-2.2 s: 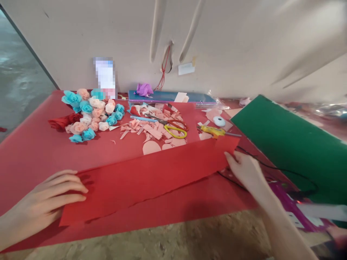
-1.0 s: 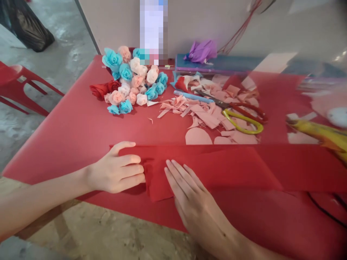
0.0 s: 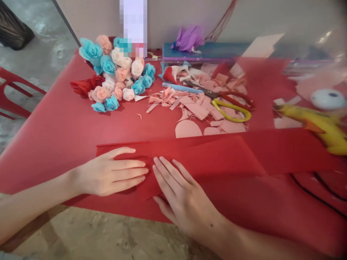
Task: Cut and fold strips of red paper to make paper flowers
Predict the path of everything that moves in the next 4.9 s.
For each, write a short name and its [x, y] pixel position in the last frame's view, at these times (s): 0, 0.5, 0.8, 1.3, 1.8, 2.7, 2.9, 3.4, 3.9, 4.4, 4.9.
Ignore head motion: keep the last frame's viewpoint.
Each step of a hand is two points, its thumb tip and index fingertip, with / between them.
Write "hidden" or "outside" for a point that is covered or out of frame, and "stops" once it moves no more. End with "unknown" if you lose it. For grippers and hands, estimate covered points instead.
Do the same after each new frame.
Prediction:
red paper strip: [203, 160] [201, 162] [201, 164] [200, 166] [189, 166] [196, 169] [198, 167] [215, 166] [224, 166] hidden hidden
left hand: [131, 178]/[144, 180] [125, 172]/[142, 179] [125, 173]/[141, 180] [133, 186]/[139, 179] [127, 181]/[139, 180] [127, 180]/[139, 179] [126, 179]/[140, 180] [177, 142]/[188, 122] unknown
right hand: [159, 190]/[151, 168] [158, 192]/[152, 167] [155, 194]/[152, 167] [153, 205]/[156, 165] [212, 174]/[216, 144] [247, 152]/[247, 153] [259, 147]/[257, 147] [294, 123]/[284, 128] unknown

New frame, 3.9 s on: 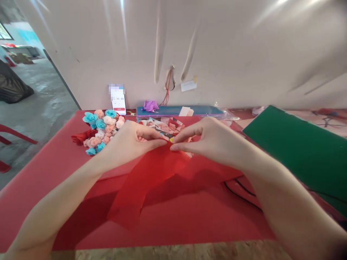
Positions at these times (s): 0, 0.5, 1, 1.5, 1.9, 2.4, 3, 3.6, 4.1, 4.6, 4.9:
red paper strip: [149, 173] [140, 164] [137, 151] [142, 150] [145, 143] [157, 149] [155, 176] [145, 180] [144, 179] [139, 177] [144, 174]
left hand: [165, 139]/[166, 143] [148, 126]/[149, 129] [135, 113]/[138, 117] [131, 104]/[127, 103] [148, 126]/[153, 120] [161, 151]/[166, 147] [149, 203]/[156, 191] [144, 194]/[147, 187] [136, 180]/[146, 187] [130, 178]/[145, 180] [125, 167]/[133, 163]
right hand: [172, 145]/[174, 152] [162, 134]/[158, 136] [160, 120]/[158, 116] [155, 119]/[150, 123] [152, 96]/[151, 103] [146, 106]/[148, 109] [162, 125]/[160, 127] [157, 221]/[139, 212] [154, 222]/[137, 210] [151, 211]/[138, 205] [160, 182]/[150, 182]

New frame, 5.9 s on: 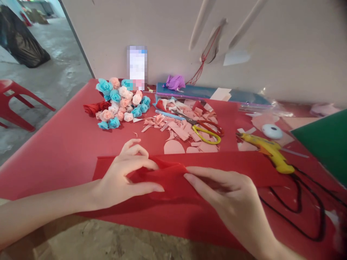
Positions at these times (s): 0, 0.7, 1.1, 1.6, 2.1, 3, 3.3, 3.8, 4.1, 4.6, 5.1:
red paper strip: [165, 178] [157, 173] [155, 177] [161, 180] [161, 179] [159, 183] [158, 185] [156, 190] [154, 190] [152, 209] [172, 176]
left hand: [167, 183]/[156, 176] [152, 158]/[146, 160] [157, 162]/[150, 166] [154, 166]/[147, 168] [153, 167]/[141, 172] [152, 174]/[141, 181] [151, 174]/[142, 179] [160, 182]/[163, 181] [159, 177]/[159, 179] [162, 190]/[151, 193] [160, 180]/[156, 177]
right hand: [185, 173]/[179, 172] [185, 154]/[177, 149] [178, 158]/[180, 164] [181, 171]/[176, 177] [184, 173]/[176, 181] [179, 181]/[171, 191] [178, 181]/[170, 191] [172, 184]/[168, 201] [170, 182]/[163, 193] [164, 179]/[162, 185] [193, 155]/[189, 161]

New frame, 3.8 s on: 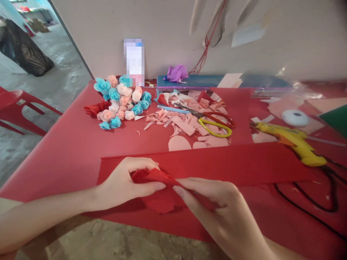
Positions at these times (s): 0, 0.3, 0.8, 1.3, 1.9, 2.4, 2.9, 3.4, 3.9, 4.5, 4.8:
red paper strip: [160, 192] [158, 192] [157, 212] [177, 176] [182, 156] [181, 156] [184, 170] [175, 193] [169, 203] [175, 183] [171, 184]
left hand: [164, 183]/[167, 181] [163, 178]/[163, 179] [167, 190]/[155, 194] [164, 180]/[160, 177] [152, 156]/[135, 156] [155, 159]/[155, 151] [155, 161]/[158, 148] [157, 176]/[166, 145] [162, 175]/[161, 182] [156, 158]/[157, 162] [149, 173]/[164, 157]
right hand: [177, 185]/[174, 203] [175, 183]/[168, 195] [168, 180]/[167, 186] [199, 152]/[196, 158] [214, 137]/[213, 146] [214, 137]/[212, 146] [213, 127]/[195, 139] [170, 181]/[174, 182] unknown

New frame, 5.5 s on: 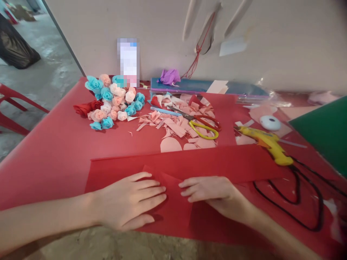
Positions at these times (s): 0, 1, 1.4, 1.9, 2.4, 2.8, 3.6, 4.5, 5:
red paper strip: [169, 201] [173, 200] [173, 196] [172, 194] [172, 191] [172, 194] [172, 187] [169, 186] [159, 206]
left hand: [156, 220]/[169, 197] [146, 217]/[166, 192] [170, 200]/[181, 187] [176, 196]/[185, 187] [171, 203]/[192, 200] [174, 198]/[188, 187] [164, 169]/[169, 160] [150, 186]/[161, 162] [160, 186]/[164, 169]
right hand: [196, 197]/[183, 205] [189, 184]/[184, 172] [188, 186]/[185, 170] [188, 203]/[187, 170] [190, 211]/[188, 171] [198, 200]/[191, 196] [201, 188]/[195, 189] [183, 176]/[182, 176] [165, 159]/[158, 164]

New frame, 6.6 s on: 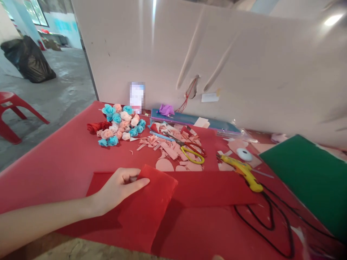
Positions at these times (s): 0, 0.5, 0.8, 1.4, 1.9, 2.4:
red paper strip: [147, 206] [148, 205] [149, 204] [151, 201] [160, 203] [152, 216]
left hand: [150, 178]/[146, 191] [150, 179]/[148, 190] [150, 177]/[148, 188] [154, 188]/[157, 191] [137, 205]/[161, 190] [148, 210]/[159, 210]

